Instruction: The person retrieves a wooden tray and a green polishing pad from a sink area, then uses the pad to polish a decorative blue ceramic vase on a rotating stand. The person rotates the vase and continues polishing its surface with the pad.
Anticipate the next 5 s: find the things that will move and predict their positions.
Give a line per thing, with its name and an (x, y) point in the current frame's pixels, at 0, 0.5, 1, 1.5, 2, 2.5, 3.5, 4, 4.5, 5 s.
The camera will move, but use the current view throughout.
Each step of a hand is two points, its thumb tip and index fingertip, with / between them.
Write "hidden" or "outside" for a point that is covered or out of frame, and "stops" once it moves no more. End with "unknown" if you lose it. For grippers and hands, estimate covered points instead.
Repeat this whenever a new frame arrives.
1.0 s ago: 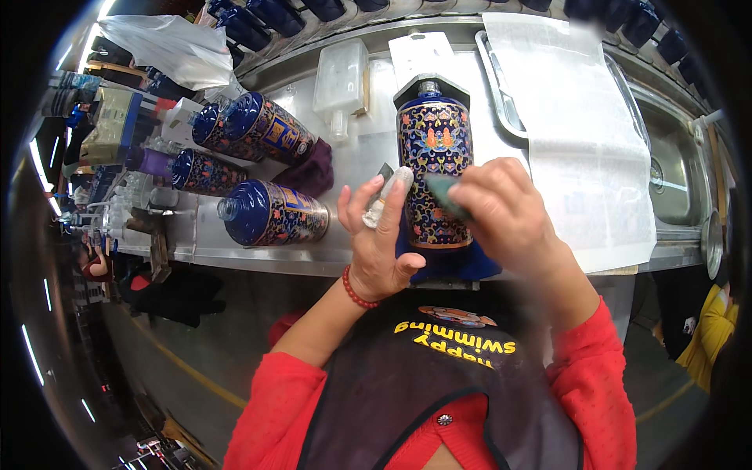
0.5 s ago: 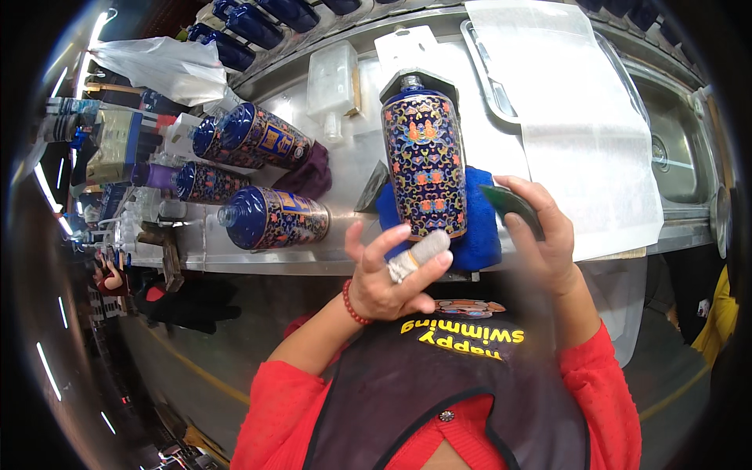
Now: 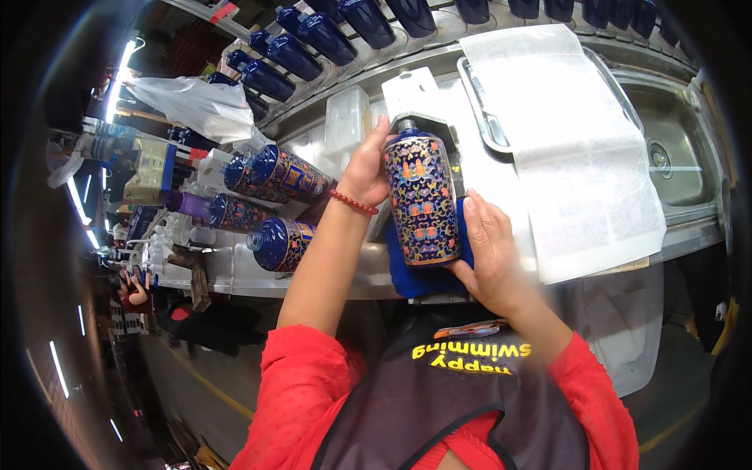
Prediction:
decorated blue ceramic vase: (421, 196) (405, 227) (389, 243) (388, 239) (399, 255) (396, 257) (391, 256) (393, 244) stops
green polishing pad: hidden hidden hidden (406, 296) (427, 202) (440, 189) (421, 197) (395, 224) (380, 203) (411, 205)
left hand: (383, 114)/(426, 131) (338, 160)/(368, 157) (322, 205)/(331, 191) (337, 224)/(340, 202) (348, 226)/(347, 207) (351, 230)/(353, 209) (351, 218)/(356, 199) (363, 187)/(366, 172) (362, 187)/(369, 172) (349, 207)/(358, 190)
right hand: (452, 260)/(465, 201) (462, 270)/(466, 228) (462, 270)/(449, 235) (425, 296)/(414, 293) (429, 208)/(431, 194) (433, 193)/(439, 177) (415, 192)/(418, 172) (398, 220)/(370, 213) (396, 208)/(373, 198) (418, 216)/(401, 200)

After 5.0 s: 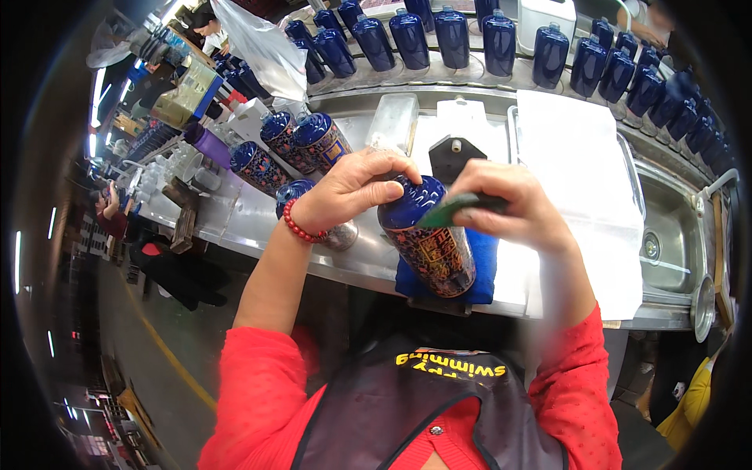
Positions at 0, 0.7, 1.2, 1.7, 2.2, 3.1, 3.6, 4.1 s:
decorated blue ceramic vase: (429, 237) (428, 240) (428, 241) (430, 238) (434, 222) (435, 217) (439, 217) (435, 210)
green polishing pad: (458, 209) (463, 204) (450, 177) (455, 185) (494, 204) (501, 198) (466, 183) (503, 175)
left hand: (402, 192)/(413, 181) (388, 197)/(401, 189) (384, 196)/(400, 187) (386, 197)/(404, 180) (424, 168)/(414, 161) (426, 158)/(427, 151) (431, 151)/(425, 151) (425, 137)/(422, 143)
right hand: (460, 220)/(452, 202) (458, 202)/(454, 188) (446, 178)/(441, 163) (455, 180)/(448, 172) (500, 202)/(496, 191) (501, 195)/(499, 182) (469, 190)/(457, 169) (504, 165)/(500, 149)

